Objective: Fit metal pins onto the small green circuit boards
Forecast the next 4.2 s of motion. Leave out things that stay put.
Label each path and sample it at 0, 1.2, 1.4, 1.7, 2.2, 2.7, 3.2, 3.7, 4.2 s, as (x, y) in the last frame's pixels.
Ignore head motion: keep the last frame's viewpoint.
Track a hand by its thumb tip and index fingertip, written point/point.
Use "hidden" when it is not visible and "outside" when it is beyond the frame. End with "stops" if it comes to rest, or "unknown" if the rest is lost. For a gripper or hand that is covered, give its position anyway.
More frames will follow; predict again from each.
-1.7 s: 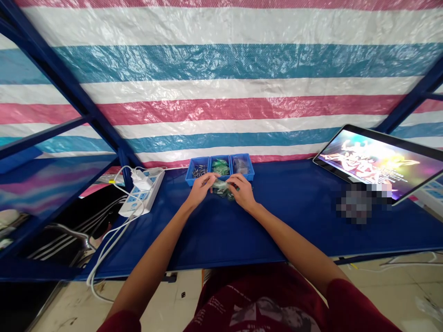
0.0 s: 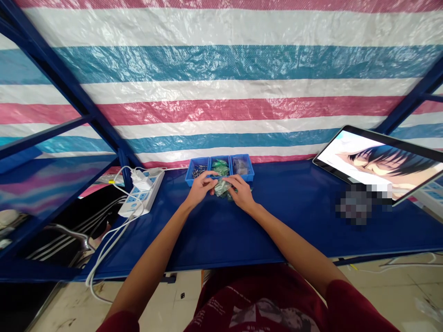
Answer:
left hand: (219, 181)/(219, 175) (220, 183)/(218, 182) (222, 183)/(217, 183) (219, 181)/(214, 176) (224, 188)/(220, 191) (221, 182)/(219, 190) (219, 181)/(218, 180) (217, 179)/(215, 172) (222, 182)/(219, 183)
right hand: (229, 185)/(221, 180) (229, 182)/(227, 185) (229, 182)/(228, 185) (229, 185)/(222, 182) (230, 181)/(228, 183) (225, 183)/(225, 184) (226, 183)/(228, 190) (228, 183)/(224, 177) (228, 181)/(227, 184)

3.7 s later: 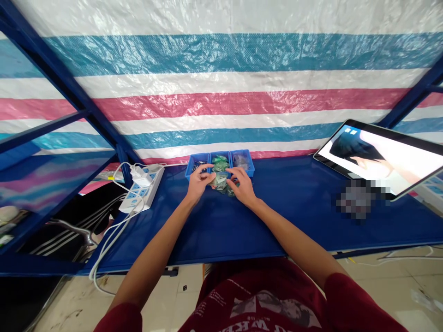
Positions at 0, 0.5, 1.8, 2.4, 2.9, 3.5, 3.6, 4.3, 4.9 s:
small green circuit board: (221, 178) (223, 177) (222, 178) (224, 177) (224, 179) (227, 180) (226, 178) (221, 166) hidden
left hand: (217, 174)/(214, 168) (221, 177)/(219, 179) (218, 174)/(215, 180) (222, 179)/(219, 178) (222, 178)/(220, 183) (226, 185)/(226, 174) (223, 183)/(226, 176) (222, 167)/(224, 166) (226, 171)/(226, 168)
right hand: (227, 179)/(224, 172) (228, 177)/(227, 180) (229, 179)/(224, 176) (227, 178)/(227, 182) (229, 178)/(232, 184) (232, 175)/(234, 183) (231, 175)/(233, 184) (234, 173)/(231, 179) (233, 174)/(230, 180)

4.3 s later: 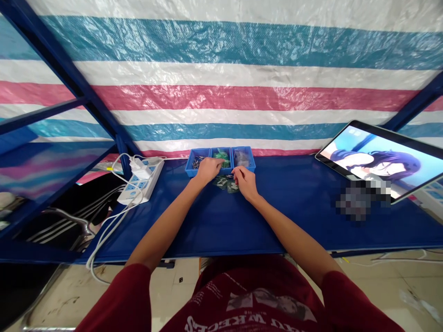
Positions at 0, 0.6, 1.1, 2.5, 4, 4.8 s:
left hand: (223, 163)/(225, 162) (226, 167)/(227, 164) (221, 176)/(222, 176) (218, 179)/(218, 177) (224, 175)/(225, 172) (221, 170)/(222, 173)
right hand: (235, 169)/(232, 176) (234, 170)/(230, 177) (233, 179)/(235, 178) (235, 178)/(236, 176) (235, 168)/(230, 169) (231, 172)/(228, 173)

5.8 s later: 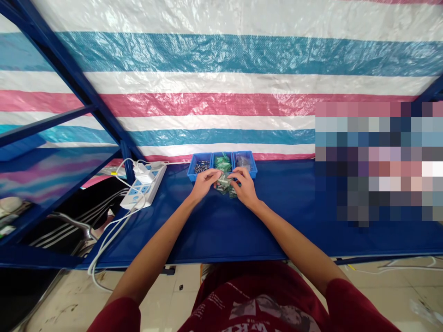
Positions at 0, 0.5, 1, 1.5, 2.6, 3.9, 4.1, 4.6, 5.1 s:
left hand: (221, 173)/(223, 174) (224, 178)/(222, 177) (226, 181)/(222, 180) (226, 180)/(220, 176) (227, 179)/(220, 187) (221, 174)/(221, 174) (225, 177)/(223, 181) (225, 179)/(223, 178) (226, 180)/(222, 185)

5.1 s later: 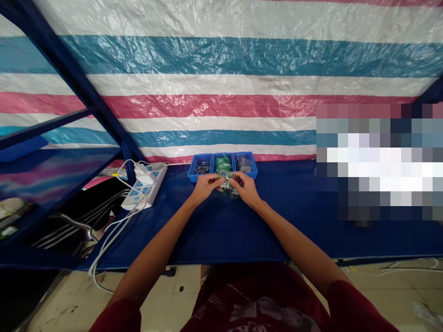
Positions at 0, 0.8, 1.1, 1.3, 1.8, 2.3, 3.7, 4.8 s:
small green circuit board: (226, 181) (227, 182) (226, 180) (226, 177) (227, 176) (228, 181) (224, 166) hidden
left hand: (226, 181)/(223, 186) (227, 182)/(223, 186) (226, 179)/(224, 169) (224, 176)/(221, 169) (222, 173)/(223, 177) (227, 183)/(226, 181) (224, 165)/(224, 167) (219, 176)/(220, 170)
right hand: (229, 180)/(230, 180) (229, 181)/(230, 184) (229, 180)/(228, 177) (236, 176)/(228, 170) (234, 177)/(230, 179) (232, 179)/(231, 182) (238, 174)/(234, 177) (238, 178)/(237, 180)

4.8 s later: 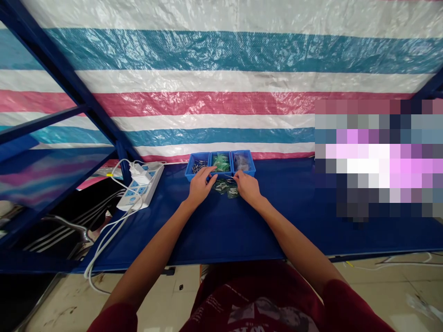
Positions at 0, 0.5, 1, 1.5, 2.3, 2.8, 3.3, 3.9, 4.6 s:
left hand: (216, 175)/(218, 169) (222, 181)/(222, 176) (221, 181)/(221, 182) (222, 180)/(221, 179) (219, 178)/(221, 179) (220, 178)/(221, 179) (219, 177)/(219, 181) (223, 181)/(221, 181) (221, 180)/(219, 189)
right hand: (236, 177)/(235, 178) (230, 181)/(229, 183) (228, 180)/(227, 180) (229, 178)/(228, 180) (230, 177)/(227, 178) (230, 177)/(227, 181) (228, 179)/(225, 178) (230, 177)/(229, 184) (228, 179)/(226, 179)

